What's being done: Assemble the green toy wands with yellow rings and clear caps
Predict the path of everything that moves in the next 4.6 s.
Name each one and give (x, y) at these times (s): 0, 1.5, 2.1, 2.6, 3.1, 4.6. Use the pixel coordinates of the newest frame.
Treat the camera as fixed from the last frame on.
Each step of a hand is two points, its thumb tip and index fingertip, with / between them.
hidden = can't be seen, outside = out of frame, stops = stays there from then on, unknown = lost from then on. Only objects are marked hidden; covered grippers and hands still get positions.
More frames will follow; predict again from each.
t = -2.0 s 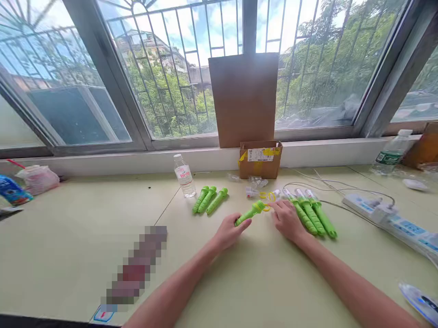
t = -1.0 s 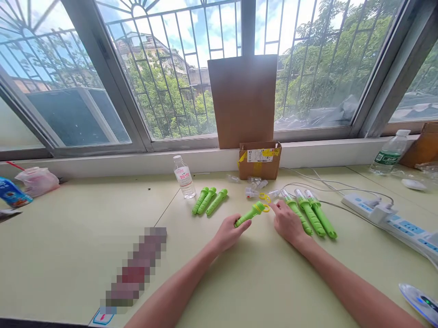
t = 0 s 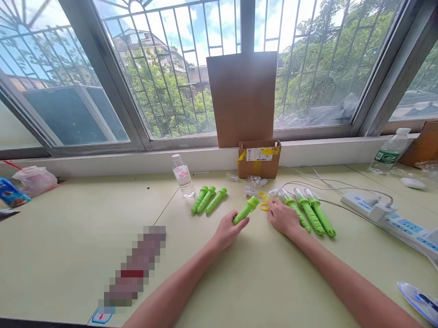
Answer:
yellow plastic ring: (267, 200) hidden hidden hidden hidden (269, 219)
small white light insert: hidden (278, 214) (279, 214) (279, 214) (278, 214) (283, 228)

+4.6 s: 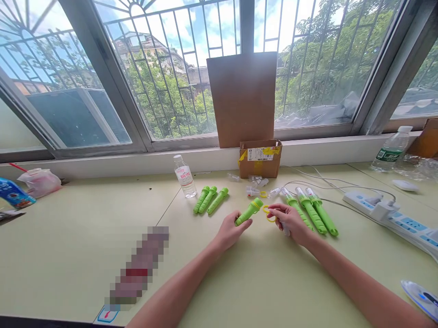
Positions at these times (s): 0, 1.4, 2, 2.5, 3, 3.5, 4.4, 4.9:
green toy wand handle: (248, 213) (252, 224) (254, 233) (252, 228) (248, 217) (252, 224) (235, 210) (232, 209)
small white light insert: (285, 228) (273, 223) (274, 227) (275, 232) (272, 216) (274, 222) (237, 188) (230, 186)
left hand: (251, 220)/(242, 225) (253, 232)/(244, 232) (257, 239)/(246, 236) (252, 234)/(244, 228) (248, 224)/(238, 224) (249, 230)/(239, 229) (242, 212)/(240, 221) (238, 210)/(233, 212)
right hand: (271, 210)/(268, 210) (269, 226)/(261, 215) (260, 237)/(261, 226) (266, 234)/(257, 217) (269, 216)/(265, 211) (270, 213)/(275, 230) (269, 212)/(266, 203) (272, 200)/(266, 192)

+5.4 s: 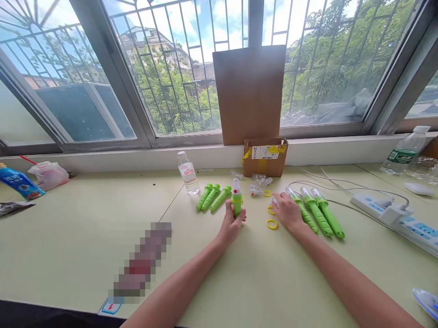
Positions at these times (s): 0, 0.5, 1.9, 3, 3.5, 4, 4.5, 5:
green toy wand handle: (237, 207) (243, 210) (249, 212) (247, 217) (246, 221) (244, 225) (247, 222) (244, 212)
small white light insert: (236, 185) (245, 190) (258, 194) hidden hidden hidden hidden hidden
clear plastic cap: (274, 196) (272, 198) (261, 189) (271, 218) (265, 224) (267, 232) (267, 228) (268, 220)
left hand: (245, 211)/(238, 208) (252, 222)/(250, 220) (258, 221)/(255, 222) (247, 220)/(240, 217) (246, 227)/(236, 227) (249, 230)/(232, 230) (248, 227)/(237, 219) (235, 202)/(234, 206)
right hand: (275, 202)/(273, 197) (267, 197)/(268, 191) (252, 188)/(253, 191) (260, 223)/(259, 214) (261, 226)/(255, 217) (259, 234)/(260, 229) (255, 231)/(258, 226) (260, 221)/(261, 213)

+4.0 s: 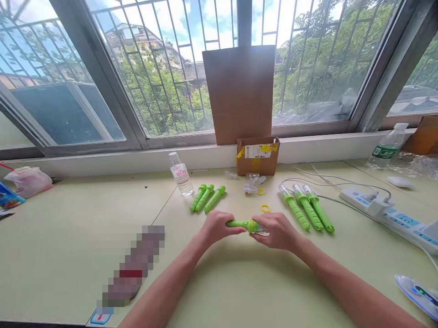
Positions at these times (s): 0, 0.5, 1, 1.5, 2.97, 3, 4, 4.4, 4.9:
green toy wand handle: (240, 224) (242, 221) (239, 211) stops
clear plastic cap: (261, 230) (262, 226) (262, 218) stops
left hand: (244, 229)/(228, 230) (243, 226)/(232, 218) (229, 201)/(229, 206) (232, 202)/(229, 205) (234, 207)/(231, 203) (234, 207)/(231, 203) (234, 206)/(233, 209) stops
right hand: (254, 232)/(255, 227) (250, 230)/(253, 224) (255, 219)/(255, 212) (255, 222)/(255, 213) (254, 222)/(256, 215) stops

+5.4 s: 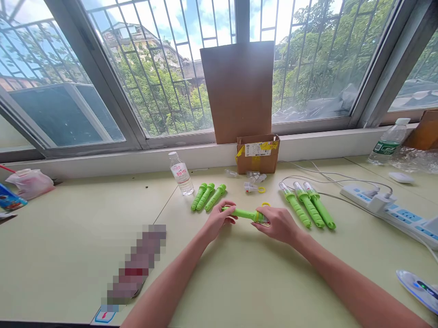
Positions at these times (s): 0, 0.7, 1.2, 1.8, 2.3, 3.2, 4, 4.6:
green toy wand handle: (241, 213) (241, 214) (241, 216) (241, 224) stops
clear plastic cap: (264, 218) (264, 220) (265, 220) (261, 227) stops
left hand: (236, 207)/(235, 207) (237, 207)/(235, 211) (238, 211)/(234, 212) (240, 216)/(232, 223) (246, 226)/(225, 228) (246, 228)/(232, 227) (232, 230)/(227, 232) (229, 221)/(230, 223)
right hand: (256, 223)/(257, 215) (255, 223)/(258, 217) (254, 224)/(260, 222) (254, 229)/(256, 225) (252, 233)/(264, 233) (257, 225)/(257, 220) (257, 219)/(251, 216) (254, 230)/(260, 225)

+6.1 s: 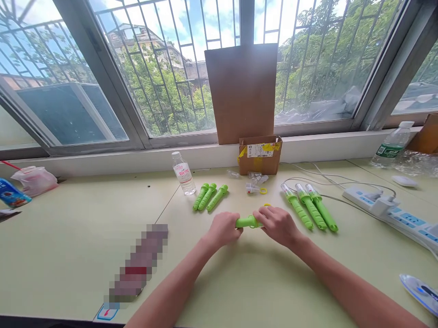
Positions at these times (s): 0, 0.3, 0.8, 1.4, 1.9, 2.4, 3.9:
left hand: (237, 228)/(235, 229) (237, 229)/(235, 234) (237, 224)/(236, 225) (239, 233)/(237, 237) (238, 228)/(238, 229) (239, 230)/(238, 232) (243, 233)/(243, 238)
right hand: (262, 217)/(257, 217) (264, 219)/(261, 221) (266, 225)/(263, 225) (268, 219)/(263, 223) (268, 225)/(266, 226) (269, 222)/(265, 224) (266, 214)/(264, 220)

